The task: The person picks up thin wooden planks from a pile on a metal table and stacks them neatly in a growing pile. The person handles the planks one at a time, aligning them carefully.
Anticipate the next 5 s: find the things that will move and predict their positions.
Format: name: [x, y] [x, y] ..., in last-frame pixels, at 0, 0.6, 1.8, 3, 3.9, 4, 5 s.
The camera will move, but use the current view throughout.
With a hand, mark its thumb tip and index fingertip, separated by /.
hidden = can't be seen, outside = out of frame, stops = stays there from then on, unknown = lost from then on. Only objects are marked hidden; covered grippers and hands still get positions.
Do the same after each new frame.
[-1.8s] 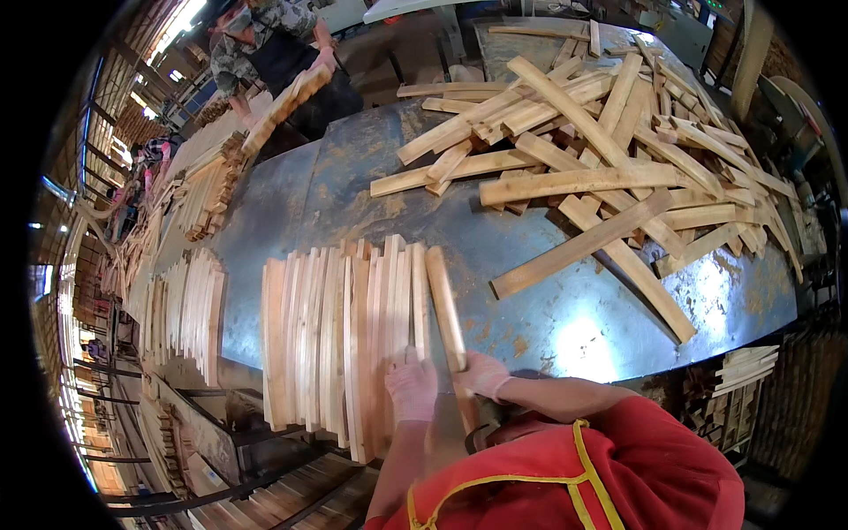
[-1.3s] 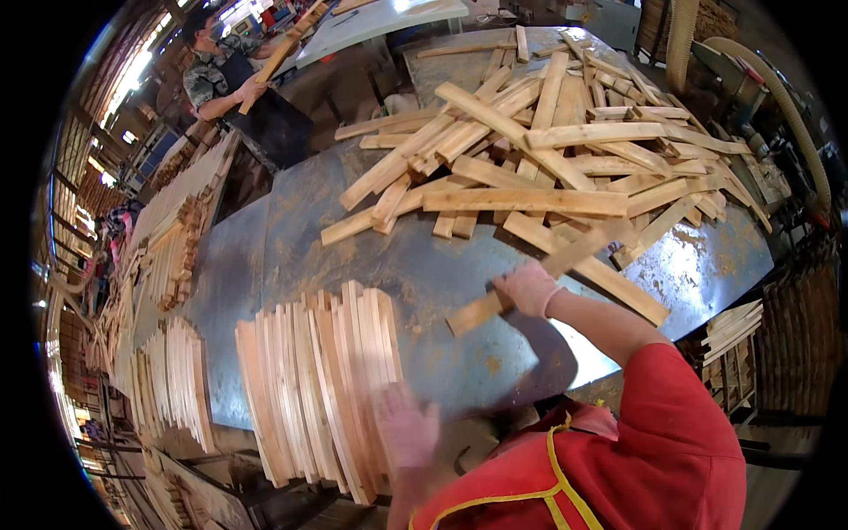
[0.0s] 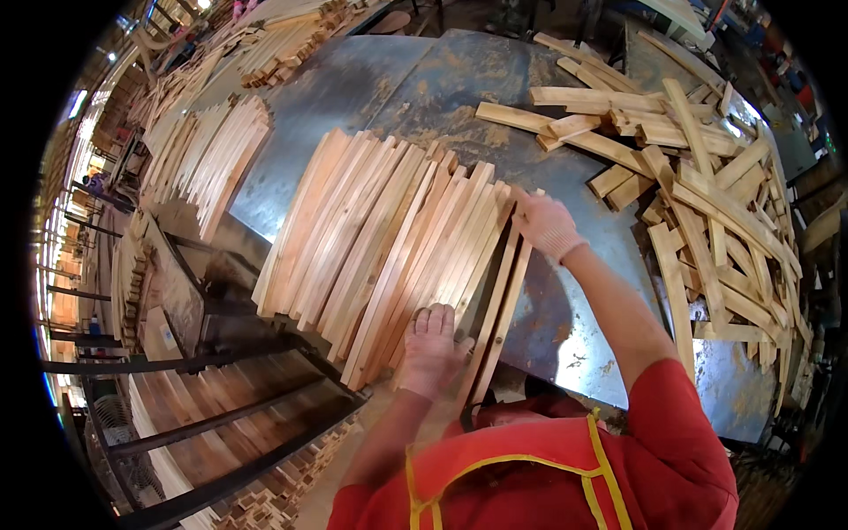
wooden plank: [478, 278] [422, 189] hidden hidden hidden hidden hidden
row of stacked wooden planks: [379, 252] [379, 252] [374, 244] [289, 186] [278, 192] stops
wooden plank: hidden hidden hidden hidden [455, 133] [428, 102] [324, 184]
left hand: [470, 342]/[448, 306] [407, 249]/[398, 226] [343, 247]/[323, 222] [294, 256]/[278, 224] [312, 278]/[301, 247] [308, 276]/[301, 247] [338, 253]/[351, 232]
right hand: [513, 222]/[520, 196] [532, 287]/[544, 268] [477, 308]/[474, 292] [523, 166]/[531, 135] [498, 205]/[528, 177] [457, 193]/[487, 160] [361, 229]/[366, 229]

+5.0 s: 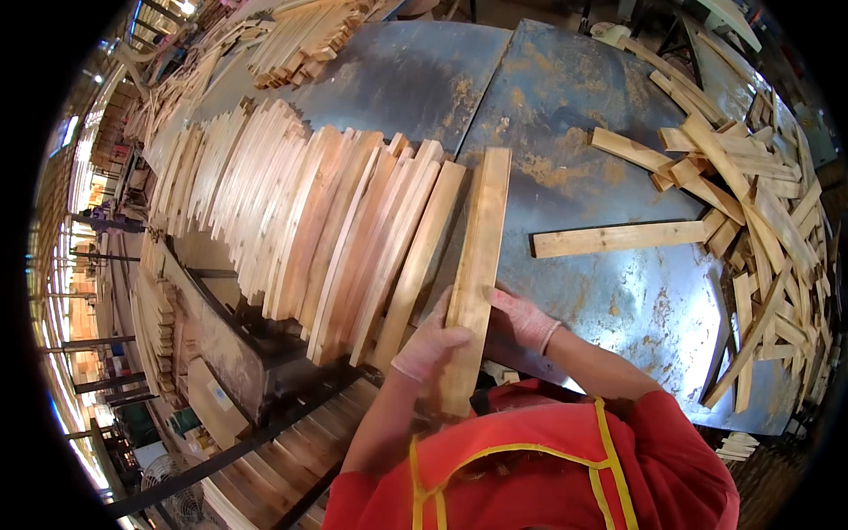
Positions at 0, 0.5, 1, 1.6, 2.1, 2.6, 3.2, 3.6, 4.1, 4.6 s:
wooden plank: [477, 272] [457, 281] [420, 276] [420, 276] hidden hidden hidden hidden hidden hidden
wooden plank: [619, 238] [619, 238] [619, 238] [558, 198] [443, 270] [442, 256] [436, 261] [436, 261] [436, 261] hidden
wooden plank: hidden hidden hidden hidden [736, 290] [736, 290] [729, 277] [605, 260] [495, 274] [426, 246]
wooden plank: hidden hidden hidden hidden hidden [756, 334] [756, 334] [762, 311] [556, 293] [450, 256]
left hand: [470, 329]/[464, 289] [408, 331]/[393, 291] [433, 321]/[405, 279] [438, 328]/[440, 294] [302, 277]/[298, 252] [338, 279]/[310, 242] [397, 289]/[375, 251] [585, 351]/[584, 298] [485, 327]/[472, 297] [433, 318]/[419, 291]
right hand: [488, 294]/[478, 281] [449, 300]/[482, 265] [467, 311]/[464, 276] [578, 231]/[586, 204] [436, 294]/[457, 277] [431, 308]/[444, 294] [706, 288]/[722, 293] [741, 343]/[757, 345] [538, 336]/[548, 315] [521, 294]/[526, 265]

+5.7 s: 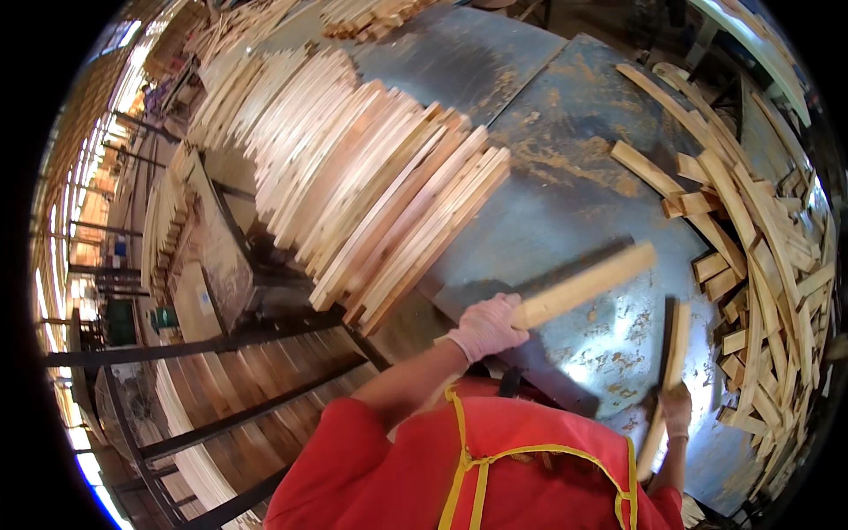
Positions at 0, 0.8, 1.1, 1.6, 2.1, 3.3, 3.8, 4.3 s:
wooden plank: [670, 382] [453, 248] [453, 248] hidden hidden hidden hidden hidden
wooden plank: [570, 293] [441, 238] [441, 238] hidden hidden hidden hidden hidden
wooden plank: hidden [712, 379] [712, 379] [753, 365] [663, 322] [474, 243] [470, 245] hidden
wooden plank: hidden hidden hidden [754, 242] [754, 242] [499, 244] [520, 272] [520, 272]
wooden plank: hidden hidden hidden hidden hidden [699, 399] [702, 394] [655, 351]
wooden plank: hidden hidden hidden hidden hidden [674, 369] [674, 369] [697, 371]
left hand: [525, 336]/[516, 296] [383, 270]/[378, 250] [342, 218]/[341, 213] [308, 205]/[302, 184] [555, 314]/[566, 271] [457, 326]/[441, 282] [494, 324]/[497, 279] [563, 359]/[578, 324]
right hand: [662, 396]/[669, 389] [491, 293]/[498, 267] [633, 336]/[645, 320] [711, 361]/[710, 371] [713, 265]/[728, 247] [466, 295]/[480, 279] [720, 391]/[726, 408] [630, 382]/[649, 359]

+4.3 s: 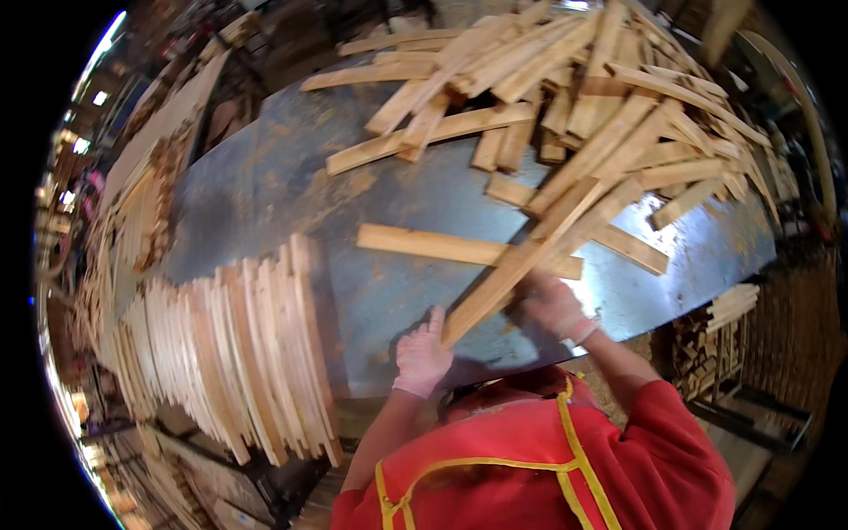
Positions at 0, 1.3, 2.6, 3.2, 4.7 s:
wooden plank: [517, 265] [312, 343] hidden hidden hidden
wooden plank: [576, 236] [327, 349] hidden hidden hidden
wooden plank: [461, 249] [437, 263] [324, 333] [331, 341] hidden
wooden plank: hidden [501, 137] [333, 327] [348, 335] hidden
wooden plank: [629, 148] [629, 148] [629, 148] [552, 236] [344, 350]
left hand: [452, 347]/[437, 311] [435, 380]/[409, 352] [362, 399]/[332, 381] [482, 340]/[454, 296] [281, 407]/[254, 399]
right hand: [526, 307]/[525, 273] [426, 269]/[448, 261] [421, 306]/[420, 280] [511, 227]/[505, 210] [421, 318]/[402, 277]

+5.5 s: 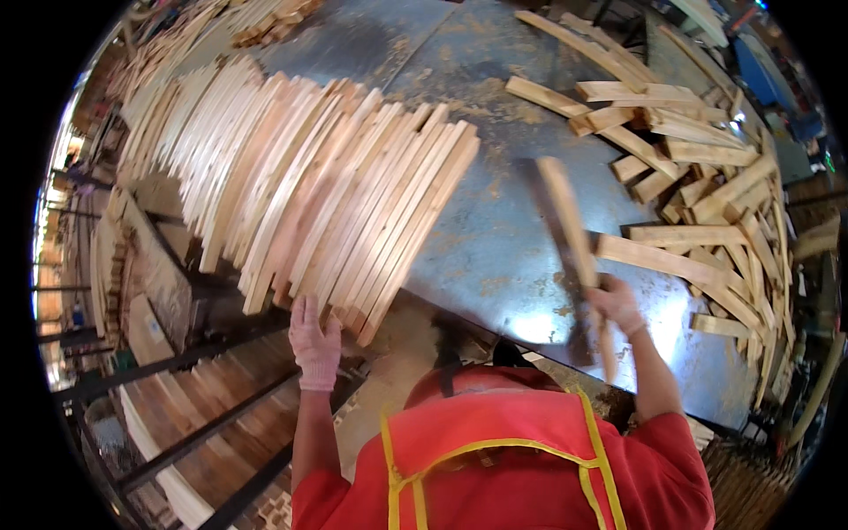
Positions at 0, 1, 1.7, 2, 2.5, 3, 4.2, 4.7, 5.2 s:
wooden plank: [580, 258] [419, 240] [419, 240] hidden hidden hidden hidden hidden hidden
wooden plank: [669, 262] [579, 294] [501, 229] [441, 226] [445, 229] hidden hidden hidden hidden
wooden plank: [689, 235] [714, 240] [522, 269] [462, 225] [458, 242] hidden hidden hidden hidden
wooden plank: hidden [723, 297] [723, 297] [723, 297] [715, 297] [673, 314] [484, 248] [458, 251] hidden
wooden plank: hidden [720, 329] [720, 329] [720, 329] [720, 329] [720, 329] [496, 250] [473, 261] hidden
wooden plank: hidden hidden [697, 234] [697, 234] [697, 234] [697, 234] [697, 234] [682, 237] [622, 253]
left hand: [333, 319]/[312, 295] [502, 317]/[516, 274] [456, 301]/[447, 283] [424, 297]/[412, 255] [498, 332]/[507, 289] [585, 341]/[602, 294] [448, 349]/[439, 308] [506, 347]/[516, 306] [562, 321]/[575, 271]
right hand: [589, 292]/[591, 284] [651, 236]/[663, 234] [511, 247]/[516, 239] [455, 240]/[463, 226] [705, 289]/[700, 294] [674, 320]/[672, 321] [463, 287]/[484, 273] [683, 244]/[694, 256] [702, 311]/[716, 316]

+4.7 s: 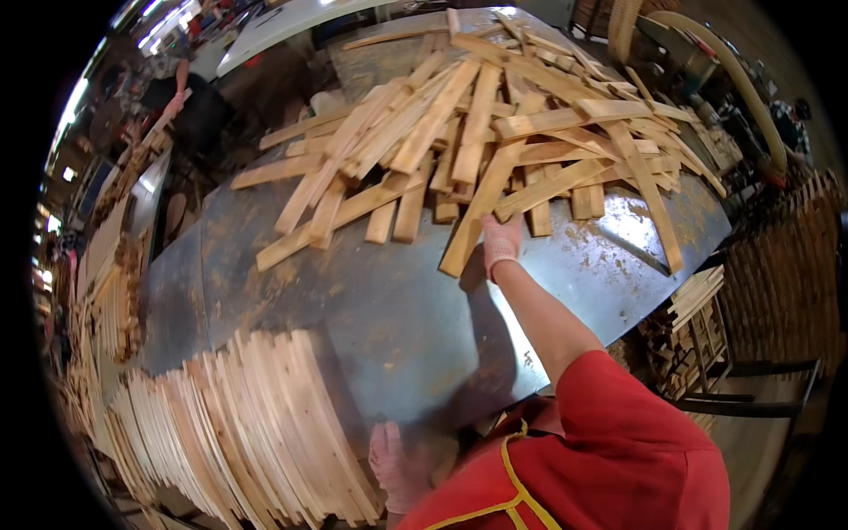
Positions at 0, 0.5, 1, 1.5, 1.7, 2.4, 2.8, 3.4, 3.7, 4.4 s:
wooden plank: [480, 209] [443, 289] [419, 324] [328, 403] [323, 421] hidden hidden hidden hidden hidden
wooden plank: [550, 188] [550, 188] [489, 288] [339, 395] [336, 417] [346, 421] [346, 421] hidden hidden hidden
wooden plank: hidden hidden [550, 192] [550, 192] [550, 192] [534, 243] [499, 322] [354, 407] [337, 406] [345, 418]
wooden plank: hidden hidden hidden hidden hidden [517, 204] [516, 203] [416, 367] [349, 387] [353, 408]
wooden plank: hidden hidden hidden hidden hidden [618, 108] [618, 108] [471, 325] [410, 395] [370, 356]
left hand: [420, 450]/[388, 425] [449, 387]/[413, 352] [444, 419]/[431, 392] [381, 461]/[344, 450] [378, 470]/[340, 459] [481, 391]/[451, 359] [473, 398]/[455, 375] [400, 469]/[377, 465] [395, 465]/[356, 456] [413, 391]/[394, 384]
right hand: [481, 218]/[510, 206] [568, 233]/[590, 214] [503, 308]/[499, 296] [359, 434]/[356, 406] [412, 353]/[410, 342] [517, 264]/[514, 266] [505, 217]/[512, 208] [426, 413]/[422, 388] [391, 449]/[379, 422] [473, 187]/[474, 137]

